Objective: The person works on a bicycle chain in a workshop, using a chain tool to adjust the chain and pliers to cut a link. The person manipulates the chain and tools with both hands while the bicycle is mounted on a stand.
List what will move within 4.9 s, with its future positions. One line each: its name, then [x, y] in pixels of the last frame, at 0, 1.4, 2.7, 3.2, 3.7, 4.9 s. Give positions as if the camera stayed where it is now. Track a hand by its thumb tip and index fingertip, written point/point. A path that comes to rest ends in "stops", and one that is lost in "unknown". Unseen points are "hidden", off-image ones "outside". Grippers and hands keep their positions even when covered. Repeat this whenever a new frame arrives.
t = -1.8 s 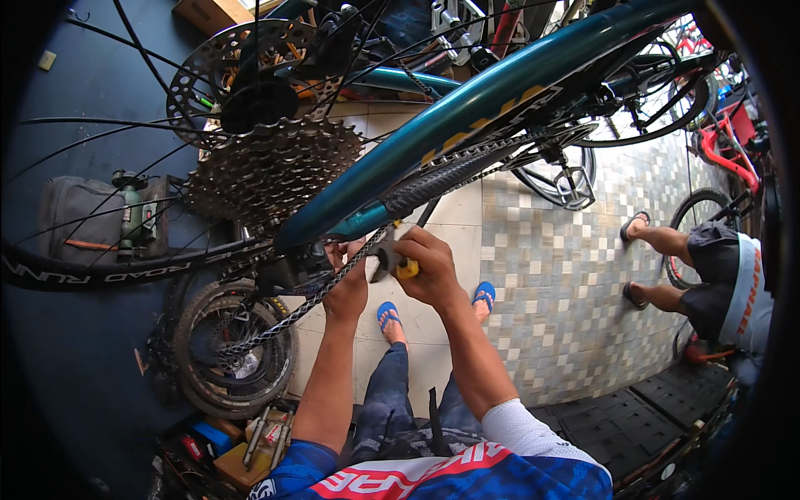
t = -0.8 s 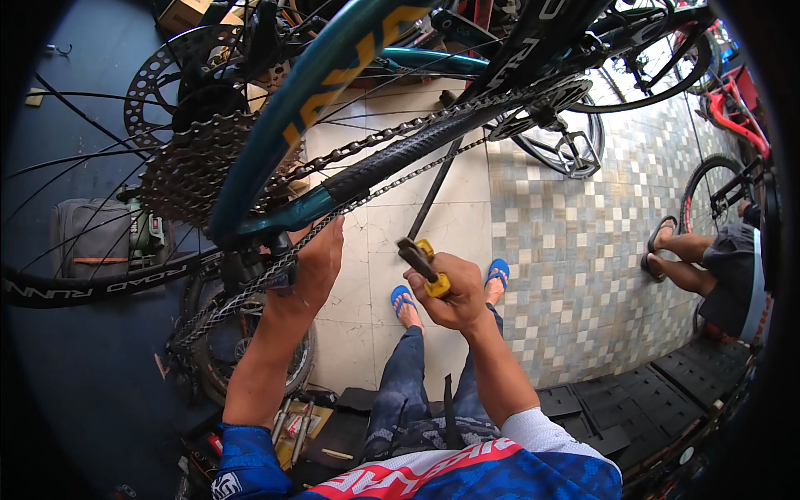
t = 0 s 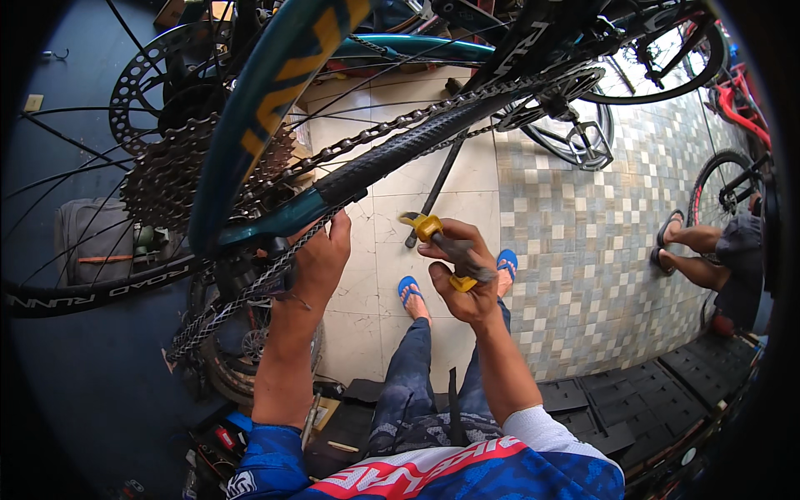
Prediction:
yellow-handled cutting pliers: [450, 250] [395, 230] [384, 229] stops
left hand: [333, 202]/[328, 208] [358, 234]/[353, 214] [357, 229]/[352, 210] [359, 232]/[350, 212] [352, 219]/[349, 206] [359, 222]/[356, 212]
right hand: [435, 266]/[425, 253] [372, 245]/[366, 226] [359, 232]/[358, 221] [357, 233]/[357, 225] [357, 239]/[370, 211] [349, 232]/[349, 218]

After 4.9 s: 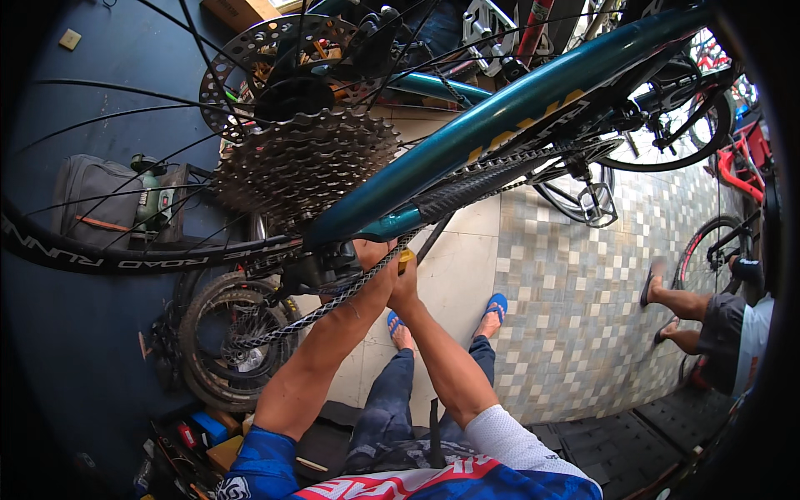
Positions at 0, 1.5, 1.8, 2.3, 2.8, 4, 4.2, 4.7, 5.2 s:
yellow-handled cutting pliers: [405, 256] [455, 269] [469, 289] [441, 313] [412, 335] [479, 291] [482, 285] [456, 295] [438, 287]
left hand: [390, 245]/[388, 236] [383, 240]/[383, 233] [384, 243]/[383, 235] [425, 297]/[431, 272] [421, 309]/[433, 306] [412, 282]/[417, 257] [376, 248]/[379, 215] [374, 234]/[374, 221] [384, 244]/[379, 240]
right hand: [375, 253]/[376, 240] [447, 284]/[448, 266] [461, 312]/[461, 296] [475, 328]/[453, 312] [433, 313]/[425, 307] [510, 262]/[481, 264] [521, 270]/[497, 248] [471, 281]/[450, 244] [438, 268]/[420, 244]

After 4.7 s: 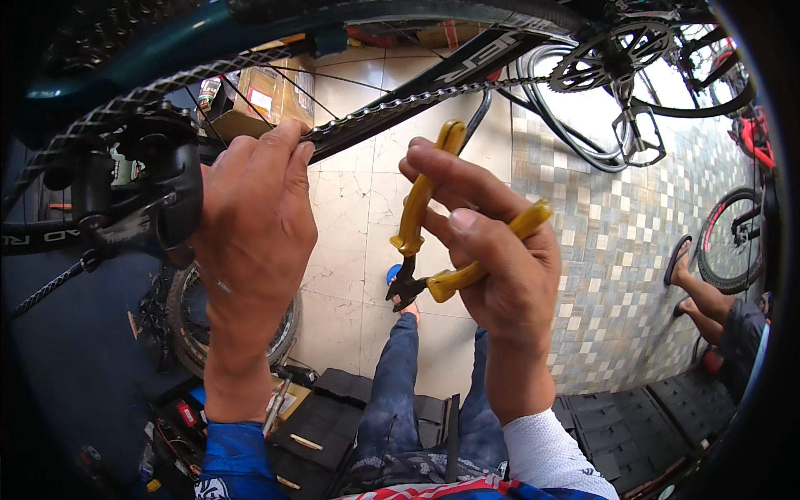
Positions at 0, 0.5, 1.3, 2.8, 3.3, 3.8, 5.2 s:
yellow-handled cutting pliers: [435, 247] [408, 234] [387, 209] [375, 224] [398, 180] [394, 173] [360, 194]
left hand: [300, 151]/[297, 130] [313, 164]/[306, 160] [324, 160]/[311, 170] [368, 205]/[352, 147] [369, 202]/[374, 152] [358, 201]/[346, 199] [363, 199]/[354, 198]
right hand: [461, 221]/[425, 159] [407, 201]/[377, 163] [374, 216]/[349, 187] [431, 249]/[420, 277] [406, 131]/[439, 85] [402, 157]/[427, 78] [364, 147]/[358, 68]

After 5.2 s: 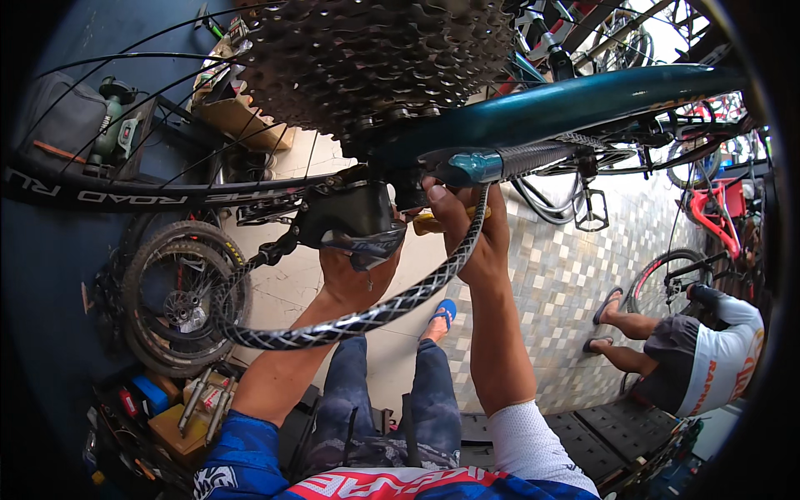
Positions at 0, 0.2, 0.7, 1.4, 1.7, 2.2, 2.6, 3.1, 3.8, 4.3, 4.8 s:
left hand: [392, 218]/[387, 217] [396, 225]/[395, 206] [394, 223]/[394, 214] [393, 217]/[388, 220] [392, 214]/[387, 219] [390, 219]/[389, 213] [395, 231]/[397, 209] [399, 231]/[403, 212] [393, 231]/[398, 222] [383, 214]/[389, 181] [407, 231]/[394, 206]
right hand: [436, 191]/[441, 135] [435, 176]/[440, 132] [454, 179]/[456, 139] [442, 185]/[444, 162] [430, 179]/[435, 160] [443, 194]/[448, 157] [458, 190]/[466, 136] [448, 183]/[443, 156] [436, 182]/[435, 160] [452, 173]/[467, 122] [452, 158]/[450, 127]

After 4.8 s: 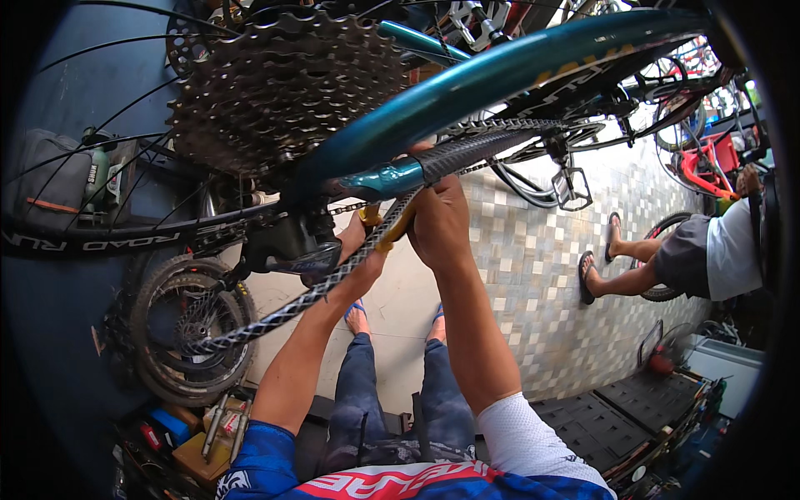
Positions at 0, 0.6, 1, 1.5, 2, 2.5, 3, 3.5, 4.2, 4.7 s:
yellow-handled cutting pliers: [388, 225] [386, 314] [410, 284] [385, 249] [368, 243] [367, 243] [369, 241] [369, 245] [355, 242] [366, 255]
left hand: [385, 244]/[368, 221] [358, 324]/[356, 310] [372, 211]/[361, 177] [344, 189]/[335, 193] [346, 196]/[337, 199] [348, 199]/[341, 203] [351, 200]/[342, 200] [357, 201]/[347, 204] [353, 195]/[344, 200] [354, 200]/[350, 195]
right hand: [406, 170]/[403, 139] [389, 335]/[393, 303] [398, 300]/[402, 291] [376, 270]/[377, 253] [355, 266]/[352, 243] [354, 265]/[350, 243] [355, 262]/[356, 236] [363, 260]/[366, 236] [340, 257]/[346, 240] [357, 286]/[351, 244]

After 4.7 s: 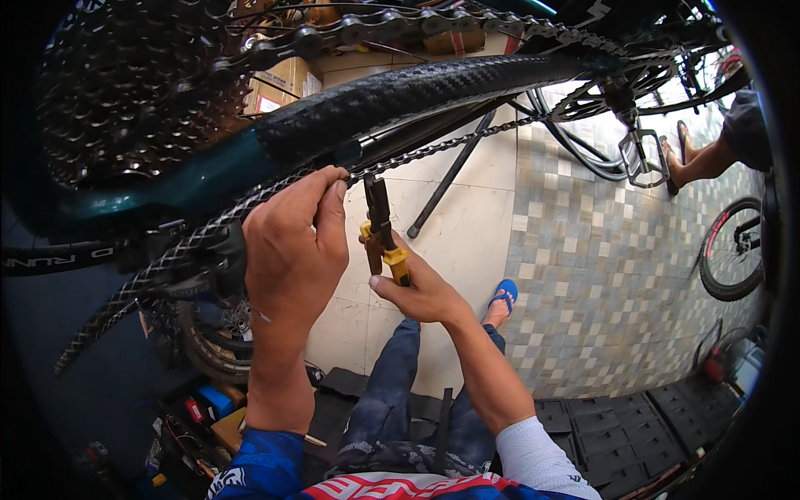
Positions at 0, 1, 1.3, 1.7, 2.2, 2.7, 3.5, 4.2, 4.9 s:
yellow-handled cutting pliers: [385, 242] [408, 248] [391, 245] [391, 244] [398, 242] [394, 237] [389, 247] [446, 298] [463, 329]
left hand: [334, 183]/[334, 176] [333, 184]/[331, 185] [333, 185]/[330, 184] [337, 187]/[331, 184] [339, 188]/[335, 184] [338, 185]/[336, 180] [347, 184]/[347, 180] [343, 188]/[336, 195] [343, 201]/[340, 177]
right hand: [374, 279]/[368, 229] [390, 270]/[391, 252] [375, 269]/[370, 246] [375, 269]/[370, 246] [382, 259]/[400, 221] [382, 256]/[389, 228] [368, 284]/[380, 231] [453, 330]/[461, 296] [492, 380]/[486, 352]

